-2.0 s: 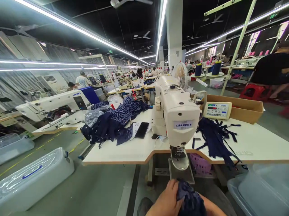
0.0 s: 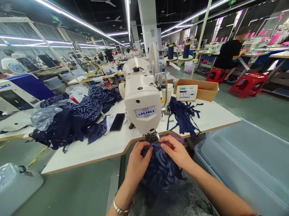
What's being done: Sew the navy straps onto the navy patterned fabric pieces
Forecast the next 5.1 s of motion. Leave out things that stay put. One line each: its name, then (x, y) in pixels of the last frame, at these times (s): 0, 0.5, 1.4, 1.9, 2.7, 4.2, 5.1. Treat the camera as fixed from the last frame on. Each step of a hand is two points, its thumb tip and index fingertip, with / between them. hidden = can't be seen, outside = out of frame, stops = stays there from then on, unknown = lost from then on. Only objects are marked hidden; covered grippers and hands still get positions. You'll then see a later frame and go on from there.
navy patterned fabric piece: (160, 167) (161, 157) (161, 161) (158, 164) (159, 159) (168, 168) (157, 160)
left hand: (152, 147)/(151, 146) (159, 152)/(157, 141) (156, 154)/(156, 143) (156, 151)/(157, 144) (155, 151)/(157, 143) (150, 170)/(146, 154) (152, 146)/(152, 143)
right hand: (162, 147)/(160, 142) (162, 138)/(161, 139) (168, 121)/(170, 119) (170, 110)/(171, 110) (169, 122)/(170, 123) (178, 150)/(175, 148) (168, 126)/(169, 128)

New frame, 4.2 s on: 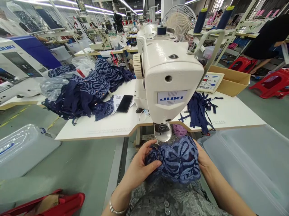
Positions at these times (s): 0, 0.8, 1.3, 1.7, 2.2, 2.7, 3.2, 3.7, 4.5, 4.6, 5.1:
navy patterned fabric piece: (175, 160) (165, 151) (168, 154) (166, 158) (164, 155) (162, 150) (163, 152) (161, 152) (166, 150) (166, 153) (170, 152)
navy strap: hidden hidden hidden (206, 72) (202, 88) (175, 122) (174, 123) (173, 123) (170, 121) (169, 122) hidden
left hand: (158, 160)/(153, 141) (162, 136)/(161, 131) (168, 142)/(166, 135) (166, 144)/(169, 137) (160, 142)/(167, 136) (157, 141)/(165, 135) (159, 143)/(166, 137) (159, 142)/(167, 137) (163, 141)/(169, 135) (165, 141)/(169, 134) (167, 138)/(167, 130)
right hand: (189, 144)/(183, 141) (180, 116)/(180, 119) unknown

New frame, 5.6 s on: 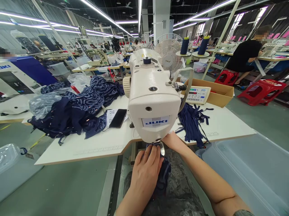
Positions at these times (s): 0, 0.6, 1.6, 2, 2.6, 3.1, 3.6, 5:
navy patterned fabric piece: (164, 171) (163, 171) (164, 173) (164, 172) (164, 172) (163, 175) (169, 177) (167, 169)
left hand: (160, 156)/(161, 147) (160, 157)/(161, 147) (160, 159)/(161, 149) (161, 156)/(161, 147) (160, 157)/(160, 148) (159, 159)/(160, 148) (159, 162)/(165, 151) (159, 165)/(163, 152)
right hand: (156, 133)/(153, 129) (157, 133)/(152, 127) (156, 134)/(153, 123) (157, 131)/(156, 123) (158, 133)/(154, 126) (161, 134)/(158, 134) (166, 158)/(167, 164) (161, 143)/(163, 144)

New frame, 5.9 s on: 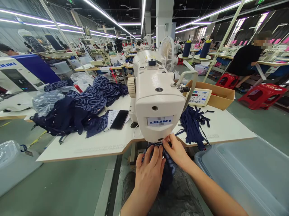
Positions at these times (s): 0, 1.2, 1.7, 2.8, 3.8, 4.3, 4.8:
navy patterned fabric piece: (168, 168) (170, 155) (153, 153) (140, 154) (140, 153) (135, 158) (136, 155)
navy strap: (166, 143) (186, 146) (172, 149) hidden hidden hidden hidden
left hand: (162, 157)/(162, 147) (181, 172)/(164, 147) (135, 164)/(144, 146) (146, 163)/(161, 151) (144, 163)/(160, 149) (147, 161)/(160, 150) (146, 161)/(159, 149)
right hand: (164, 140)/(165, 140) (190, 144)/(192, 148) (170, 146)/(169, 142) (164, 143)/(157, 139) (165, 141)/(157, 141) (164, 141)/(159, 145) (164, 142)/(159, 144)

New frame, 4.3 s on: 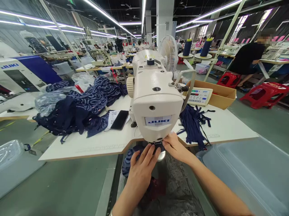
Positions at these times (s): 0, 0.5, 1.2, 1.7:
navy patterned fabric piece: (135, 157) (136, 155) (129, 162) (133, 158)

